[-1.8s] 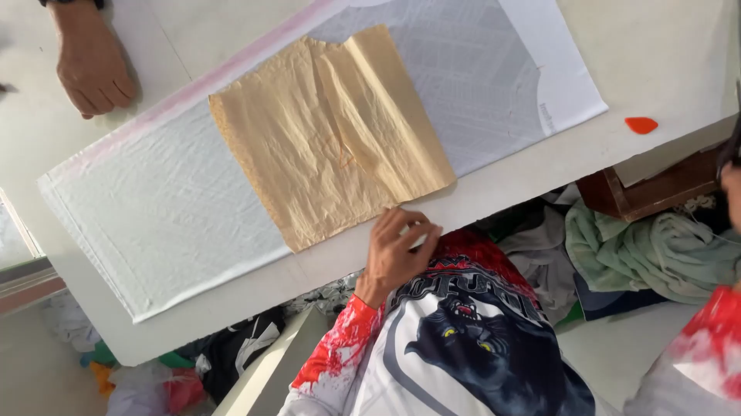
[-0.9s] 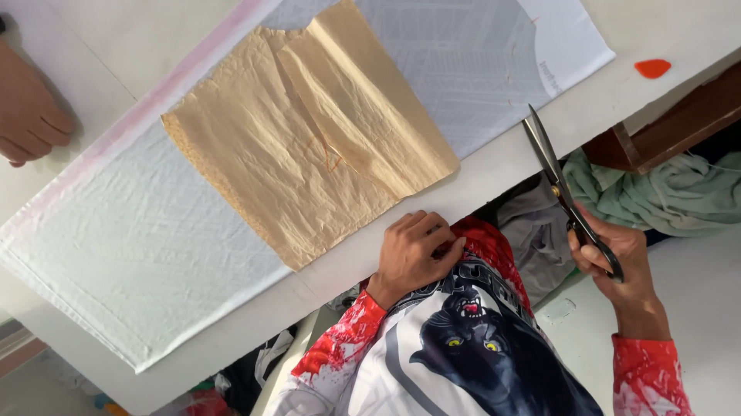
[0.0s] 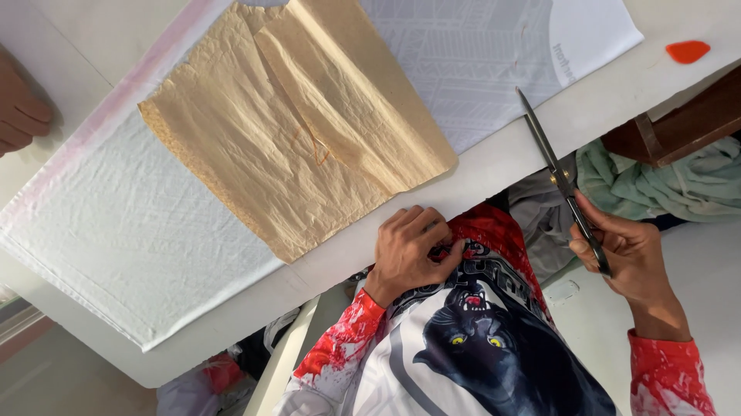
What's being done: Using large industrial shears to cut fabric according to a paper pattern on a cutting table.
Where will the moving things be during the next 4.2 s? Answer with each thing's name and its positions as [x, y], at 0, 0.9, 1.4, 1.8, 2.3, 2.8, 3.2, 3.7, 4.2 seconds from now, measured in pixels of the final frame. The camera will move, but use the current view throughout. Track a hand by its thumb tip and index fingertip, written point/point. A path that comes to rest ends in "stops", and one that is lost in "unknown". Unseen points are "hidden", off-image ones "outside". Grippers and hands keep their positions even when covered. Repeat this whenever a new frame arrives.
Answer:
large black shears: [560, 178] [550, 181] [533, 172] [521, 163] [515, 150] [507, 147] [501, 147] [499, 134] [492, 128]
left hand: [463, 236]/[442, 243] [466, 242]/[448, 244] [461, 242]/[445, 247] [455, 244]/[439, 250] [452, 247]/[437, 250] [453, 250]/[440, 252] [454, 251]/[440, 252] [454, 256]/[442, 257] [437, 260]/[426, 263]
right hand: [574, 249]/[580, 196] [558, 251]/[568, 200] [529, 244]/[546, 195] [508, 235]/[529, 191] [497, 224]/[521, 178] [483, 214]/[509, 171] [478, 213]/[504, 170] [466, 199]/[498, 159] [461, 189]/[488, 152]

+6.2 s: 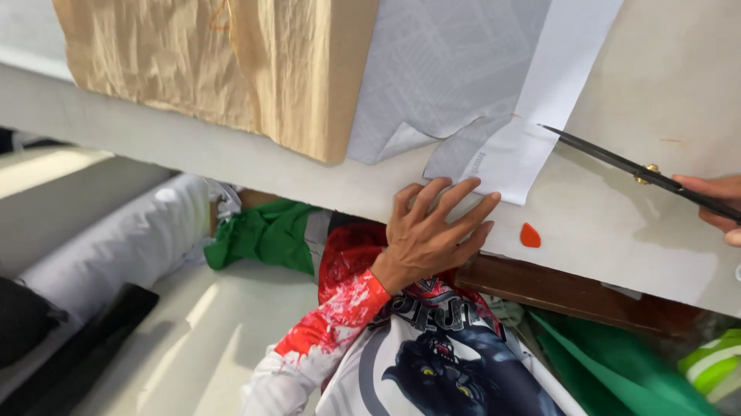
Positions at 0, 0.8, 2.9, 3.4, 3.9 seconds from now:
large black shears: [644, 174] [646, 145] hidden [661, 165] [615, 278]
brown paper pattern: [220, 46] [220, 46] [220, 46] [220, 46] outside
orange tailor's chalk: [530, 236] [530, 236] [530, 236] [506, 272] hidden
small white and gray fabric piece: [492, 159] [492, 159] [492, 159] [455, 297] hidden
left hand: [489, 214]/[494, 196] [483, 210]/[490, 191] [476, 213]/[487, 195] [429, 284]/[431, 284] [235, 63]/[217, 55]
right hand: [723, 237]/[671, 174] [738, 199]/[678, 140] unknown

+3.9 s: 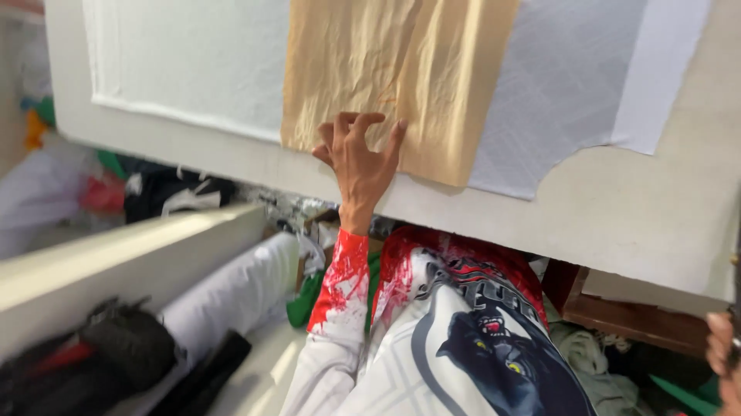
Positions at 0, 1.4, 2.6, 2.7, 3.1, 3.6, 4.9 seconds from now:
large black shears: [735, 312] hidden hidden hidden hidden hidden [731, 201]
brown paper pattern: [391, 75] [445, 103] stops
left hand: [401, 128]/[384, 126] [394, 287]/[403, 284] [421, 183]/[425, 179] [428, 179]/[434, 178] [435, 172]/[439, 170] [432, 183]/[435, 188] [506, 276]/[519, 276]

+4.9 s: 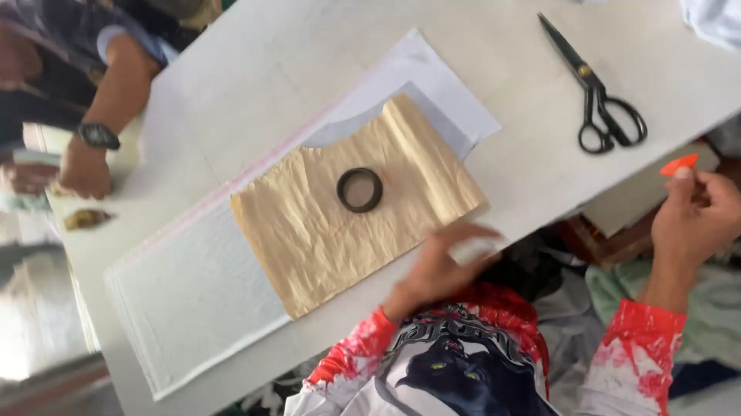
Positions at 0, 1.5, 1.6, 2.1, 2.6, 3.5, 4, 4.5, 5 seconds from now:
large black shears: [592, 83] [592, 83] [592, 83] [592, 83] [592, 83] [577, 159] [541, 206] [534, 201] [537, 201]
orange tailor's chalk: [680, 165] [649, 95] [649, 95] [649, 95] [649, 95] [649, 95] [649, 95] hidden hidden
left hand: [492, 253]/[499, 243] [432, 137]/[417, 110] [447, 150]/[425, 121] [463, 146]/[426, 121] [463, 145]/[423, 116] [464, 145]/[423, 115] [462, 143]/[422, 114] [456, 144]/[422, 114] [452, 144]/[421, 114]
right hand: [687, 175]/[677, 178] [448, 144]/[447, 127] [446, 143]/[447, 126] [473, 146]/[461, 126] [554, 112]/[555, 101] [605, 206]/[592, 159] [575, 238]/[560, 207] [564, 246]/[553, 204] [570, 243]/[558, 203]

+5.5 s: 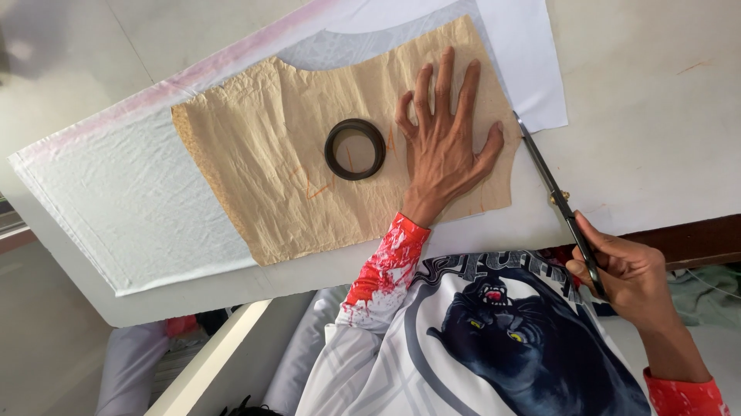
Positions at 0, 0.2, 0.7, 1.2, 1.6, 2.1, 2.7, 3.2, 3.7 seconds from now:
large black shears: [559, 198] [556, 190] [549, 180] [543, 166] [541, 159] [535, 148] [530, 136] [525, 124] [523, 111]
left hand: [497, 126]/[475, 66] [498, 126]/[475, 65] [498, 123]/[475, 64] [497, 123]/[475, 64] [498, 122]/[475, 63] [498, 123]/[470, 58] [500, 125]/[466, 40] stops
right hand: [571, 270]/[581, 218] [566, 261]/[577, 211] [558, 251]/[571, 200] [552, 237]/[562, 184] [549, 231]/[559, 178] [543, 218]/[552, 165] [537, 209]/[547, 154] [535, 196]/[544, 143] [529, 185]/[541, 130]

